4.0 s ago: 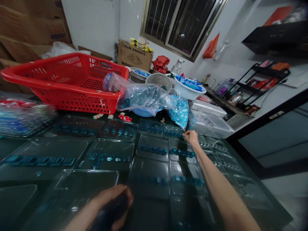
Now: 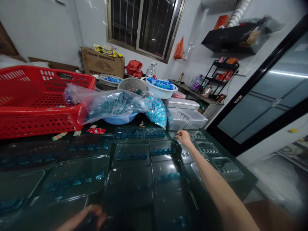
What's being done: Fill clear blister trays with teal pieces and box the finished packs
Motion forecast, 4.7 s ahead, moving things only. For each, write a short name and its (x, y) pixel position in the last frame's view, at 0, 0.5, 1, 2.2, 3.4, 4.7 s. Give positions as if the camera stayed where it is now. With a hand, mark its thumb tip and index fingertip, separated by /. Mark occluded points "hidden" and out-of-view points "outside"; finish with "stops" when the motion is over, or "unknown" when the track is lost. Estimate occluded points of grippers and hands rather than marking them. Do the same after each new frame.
handful of teal pieces: hidden hidden outside outside (112, 212) outside
small teal piece: hidden hidden hidden (144, 193) (179, 137) (178, 138)
right hand: (176, 133)/(177, 134) (174, 137)/(176, 136) (173, 138)/(176, 137) (148, 198)/(143, 190) (177, 137)/(178, 137) outside

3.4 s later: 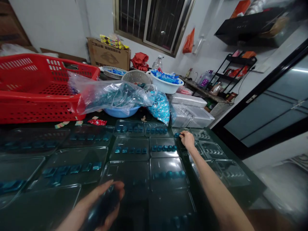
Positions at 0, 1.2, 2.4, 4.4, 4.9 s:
handful of teal pieces: (103, 207) outside outside hidden hidden
small teal piece: hidden outside hidden (185, 133) (183, 134)
left hand: (113, 186)/(119, 185) (113, 217)/outside outside unknown
right hand: (179, 134)/(180, 134) outside outside (184, 131)/(185, 131) (182, 133)/(184, 134)

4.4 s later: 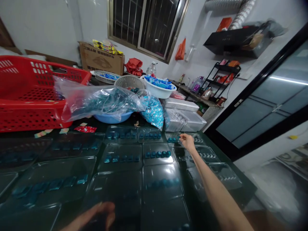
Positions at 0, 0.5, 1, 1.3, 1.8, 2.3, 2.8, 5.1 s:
small teal piece: hidden hidden hidden hidden hidden outside outside (182, 139)
right hand: (179, 136)/(180, 136) (177, 138)/(179, 139) (166, 144)/(167, 136) outside outside (108, 226)/(113, 216) outside/(110, 223) (181, 137)/(182, 137)

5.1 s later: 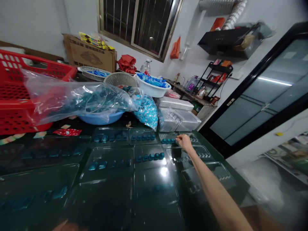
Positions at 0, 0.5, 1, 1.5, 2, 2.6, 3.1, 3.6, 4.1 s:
right hand: (175, 137)/(177, 138) (175, 138)/(176, 138) (176, 141)/(176, 140) outside outside outside outside outside outside

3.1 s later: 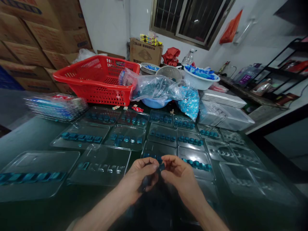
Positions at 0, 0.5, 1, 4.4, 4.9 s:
small teal piece: (161, 166) (161, 165) (162, 168) (219, 134) (218, 134)
right hand: (161, 174)/(163, 160) (162, 171)/(164, 161) (165, 171)/(169, 164) (219, 131)/(220, 131) (216, 132)/(218, 130)

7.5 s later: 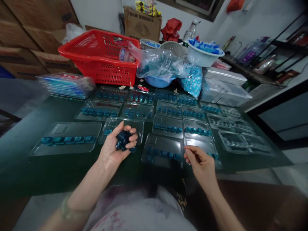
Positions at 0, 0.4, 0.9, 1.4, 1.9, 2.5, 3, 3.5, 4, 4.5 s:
handful of teal pieces: (124, 140) (143, 145) (154, 140) (160, 153) hidden hidden hidden hidden hidden (164, 150)
small teal piece: hidden hidden (165, 148) (172, 140) (177, 145) (189, 140) (188, 147) (166, 150) (157, 150) (175, 146)
left hand: (126, 126)/(127, 130) (145, 129)/(148, 133) (152, 125)/(157, 127) (171, 139)/(170, 142) (179, 146)/(176, 144) (198, 141)/(197, 146) (196, 150)/(201, 152) (173, 152)/(176, 155) (163, 152)/(168, 152) (177, 145)/(175, 149)
right hand: (186, 152)/(184, 150) (163, 170)/(164, 153) (168, 153)/(167, 148) (175, 144)/(172, 142) (181, 151)/(179, 147) (198, 149)/(191, 142) (193, 151)/(191, 137) (175, 157)/(169, 144) (170, 151)/(167, 143) (181, 153)/(179, 147)

